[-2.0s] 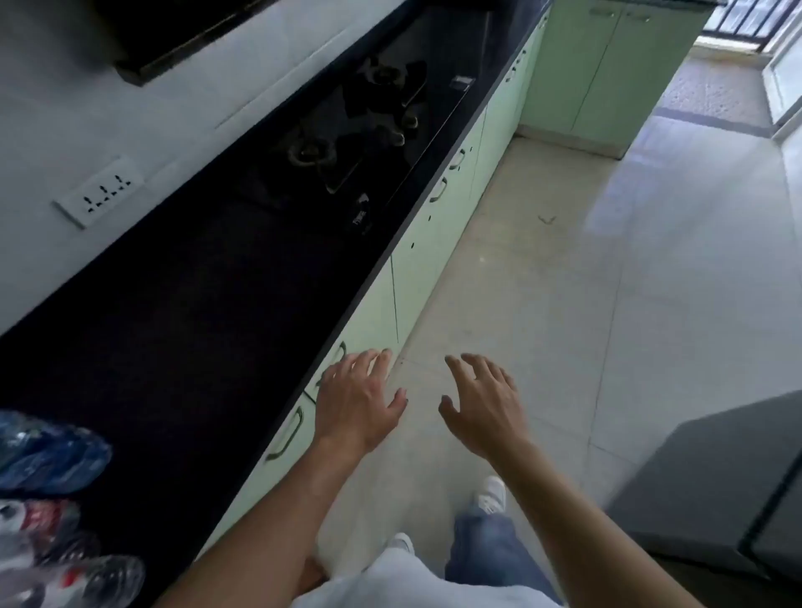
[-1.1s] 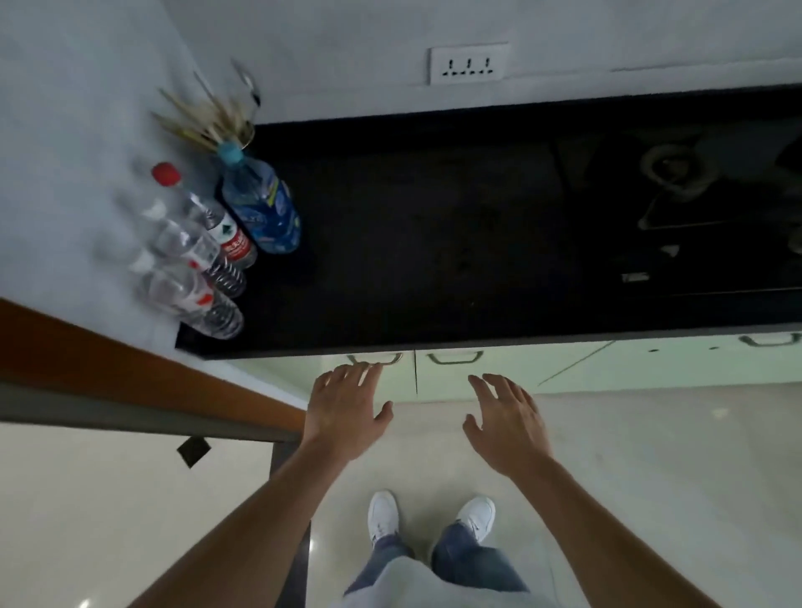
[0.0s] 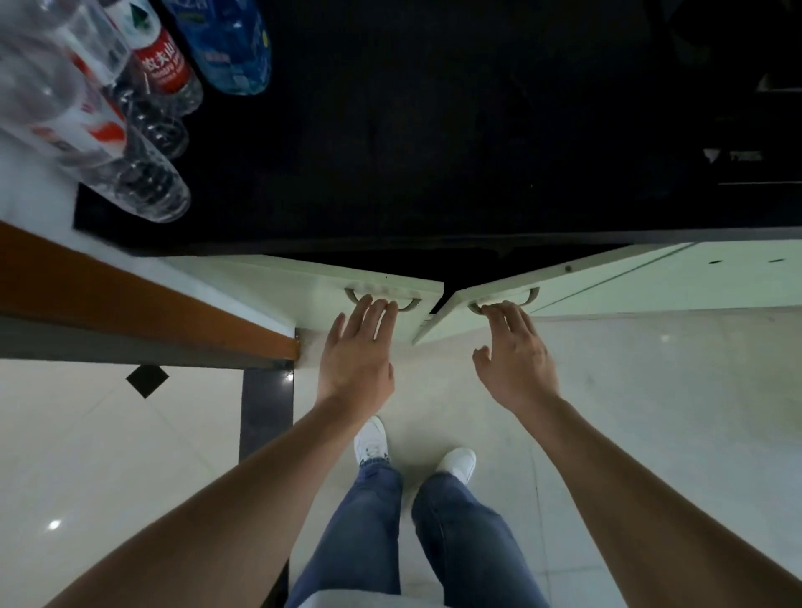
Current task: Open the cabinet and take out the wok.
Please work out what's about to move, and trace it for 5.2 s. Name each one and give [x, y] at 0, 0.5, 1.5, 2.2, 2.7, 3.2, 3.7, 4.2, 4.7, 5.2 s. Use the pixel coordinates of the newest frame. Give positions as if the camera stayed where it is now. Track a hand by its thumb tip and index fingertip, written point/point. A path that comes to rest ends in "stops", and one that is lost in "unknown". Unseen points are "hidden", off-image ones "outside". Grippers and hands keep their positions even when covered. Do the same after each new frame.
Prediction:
black wok with long handle: hidden [403, 242] [403, 242] [403, 242] [403, 242] [409, 235] [437, 246] [436, 247] [442, 256] [462, 313]
light green cabinet door: [320, 291] [288, 349] [259, 375] [175, 369] stops
light green cabinet door: [541, 288] [570, 323] [589, 335] [618, 376] stops
left hand: [384, 356]/[389, 301] [343, 474]/[340, 408] [375, 459]/[350, 395] [363, 422]/[348, 373] [472, 304]/[485, 266] [492, 274]/[509, 231] [490, 310]/[490, 292] [481, 290]/[483, 290] [478, 307]/[484, 308] [500, 421]/[506, 421]
right hand: [487, 351]/[486, 311] [564, 445]/[549, 399] [538, 449]/[558, 395] [589, 402]/[612, 362] [544, 308]/[558, 277] [517, 253]/[528, 243] [490, 317]/[497, 316] [463, 313]/[462, 316] [464, 316]/[467, 344] [479, 435]/[476, 469]

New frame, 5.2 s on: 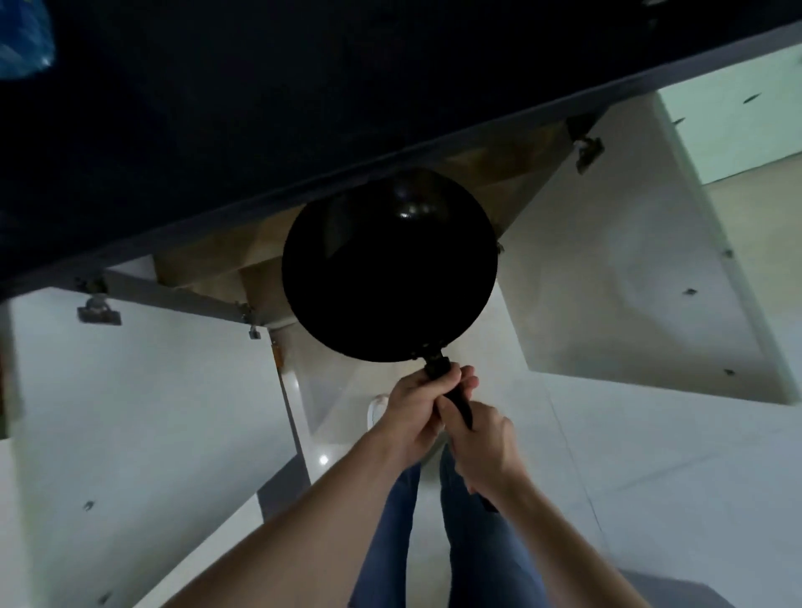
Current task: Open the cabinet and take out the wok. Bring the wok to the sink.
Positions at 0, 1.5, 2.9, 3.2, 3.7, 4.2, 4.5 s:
black wok with long handle: [390, 265] hidden hidden hidden hidden outside outside
left hand: [464, 375]/[471, 372] outside outside outside outside outside outside
right hand: [443, 398]/[448, 436] outside outside outside outside outside outside

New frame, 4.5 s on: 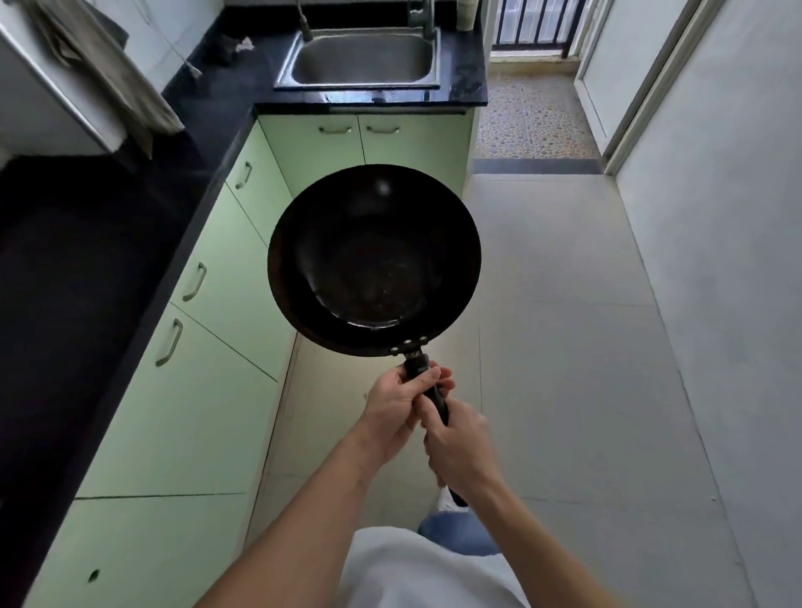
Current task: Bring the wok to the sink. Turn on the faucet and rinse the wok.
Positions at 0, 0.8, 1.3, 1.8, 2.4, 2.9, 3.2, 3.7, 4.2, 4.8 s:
black wok with long handle: [375, 259] [373, 119] [354, 54] [356, 24] [360, 19] [357, 25] [358, 34] [362, 33] [363, 32] [368, 28]
left hand: [438, 374]/[441, 369] [421, 196]/[423, 196] [390, 119]/[392, 122] [392, 76]/[393, 81] [393, 59]/[396, 67] [377, 60]/[381, 68] [371, 68]/[379, 79] [367, 71]/[374, 79] [368, 74]/[370, 76] [367, 69]/[371, 73]
right hand: [422, 398]/[422, 432] [411, 206]/[413, 227] [380, 127]/[380, 144] [384, 80]/[385, 94] [387, 64]/[387, 65] [368, 70]/[365, 74] [362, 78]/[360, 89] [363, 82]/[354, 86] [385, 57]/[389, 66] [400, 7]/outside

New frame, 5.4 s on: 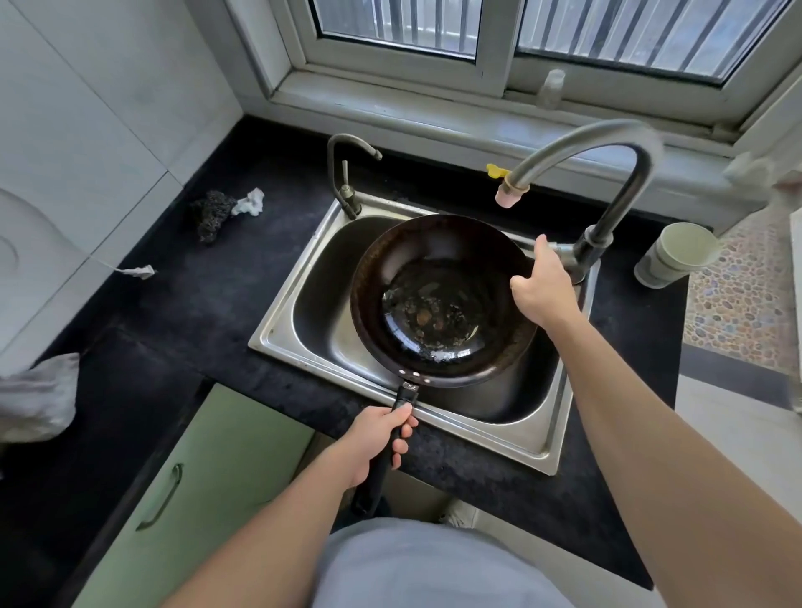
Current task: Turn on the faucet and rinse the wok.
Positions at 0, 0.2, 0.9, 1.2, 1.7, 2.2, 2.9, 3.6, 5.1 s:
black wok with long handle: [444, 300] [444, 299] [440, 300] [437, 298] [426, 299] [418, 307] [389, 286] [406, 261] [412, 295]
metal faucet lever: [536, 248] [536, 248] [524, 245] stops
left hand: [412, 409]/[417, 427] [412, 408]/[418, 426] [410, 409]/[417, 425] [412, 414]/[418, 429] [413, 421]/[420, 436] [409, 425]/[421, 436] [407, 411]/[421, 415] [434, 386]/[440, 384] [443, 417]/[443, 420]
right hand: [519, 282]/[544, 237] [518, 282]/[543, 238] [517, 288]/[543, 245] [469, 373]/[480, 362] [366, 446]/[368, 453] [385, 432]/[365, 447] [389, 429]/[372, 456] [414, 399]/[412, 408] [426, 432]/[415, 452]

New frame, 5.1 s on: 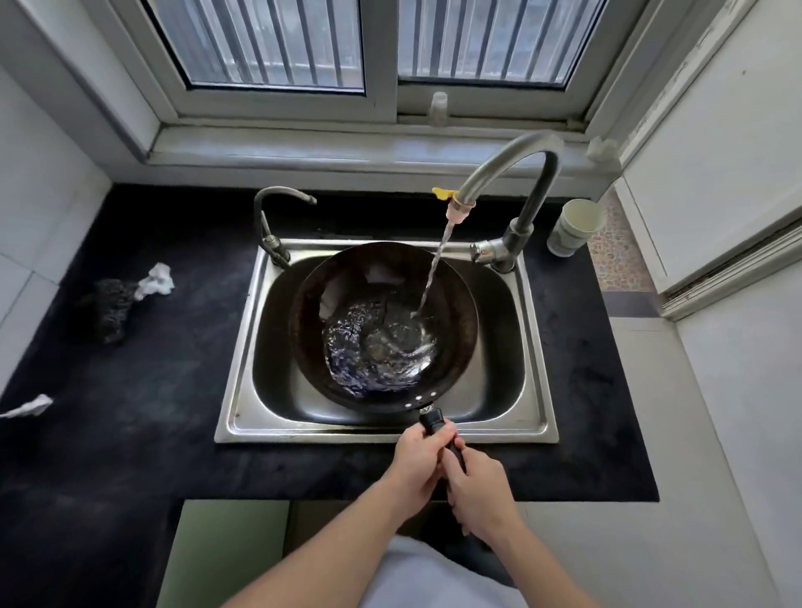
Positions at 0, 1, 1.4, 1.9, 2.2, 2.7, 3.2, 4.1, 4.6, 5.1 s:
black wok with long handle: [385, 327] [373, 334] [356, 341] [415, 345] [419, 345] [395, 337] [382, 297] [378, 303] [368, 318] [372, 341]
left hand: [455, 432]/[457, 434] [435, 441]/[436, 447] [433, 444]/[435, 448] [484, 448]/[488, 453] [497, 445]/[498, 444] [481, 443]/[483, 437] [461, 427]/[462, 421] [454, 417]/[449, 414] [441, 434]/[438, 428] [427, 459]/[427, 449]
right hand: [446, 452]/[444, 477] [432, 464]/[431, 498] [430, 467]/[432, 502] [477, 468]/[481, 502] [485, 462]/[484, 475] [469, 461]/[472, 452] [454, 449]/[450, 447] [450, 436]/[450, 463] [430, 454]/[430, 484] [405, 490]/[413, 497]

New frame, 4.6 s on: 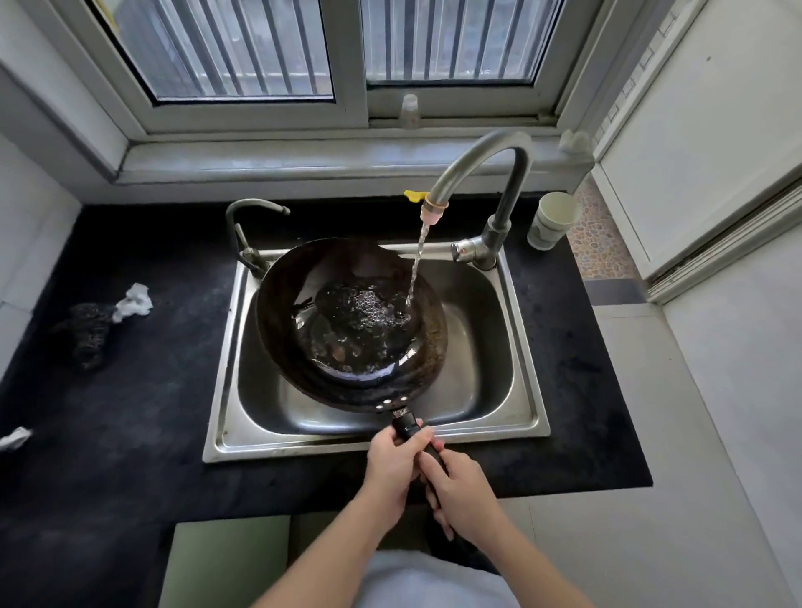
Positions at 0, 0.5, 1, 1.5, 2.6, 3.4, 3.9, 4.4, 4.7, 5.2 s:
black wok with long handle: [351, 325] [357, 348] [355, 356] [329, 355] [298, 352] [307, 346] [349, 339] [397, 322] [423, 306] [417, 284]
left hand: [432, 435]/[429, 429] [419, 462]/[419, 451] [419, 460]/[418, 451] [399, 465]/[396, 456] [381, 461]/[382, 453] [384, 445]/[388, 433] [410, 444]/[412, 437] [449, 440]/[447, 432] [469, 431]/[464, 423] [467, 397]/[463, 390]
right hand: [422, 457]/[424, 487] [398, 496]/[407, 501] [405, 490]/[415, 486] [382, 498]/[387, 506] [373, 498]/[379, 515] [380, 489]/[387, 505] [405, 471]/[410, 476] [440, 470]/[437, 468] [457, 460]/[453, 453] [456, 427]/[450, 428]

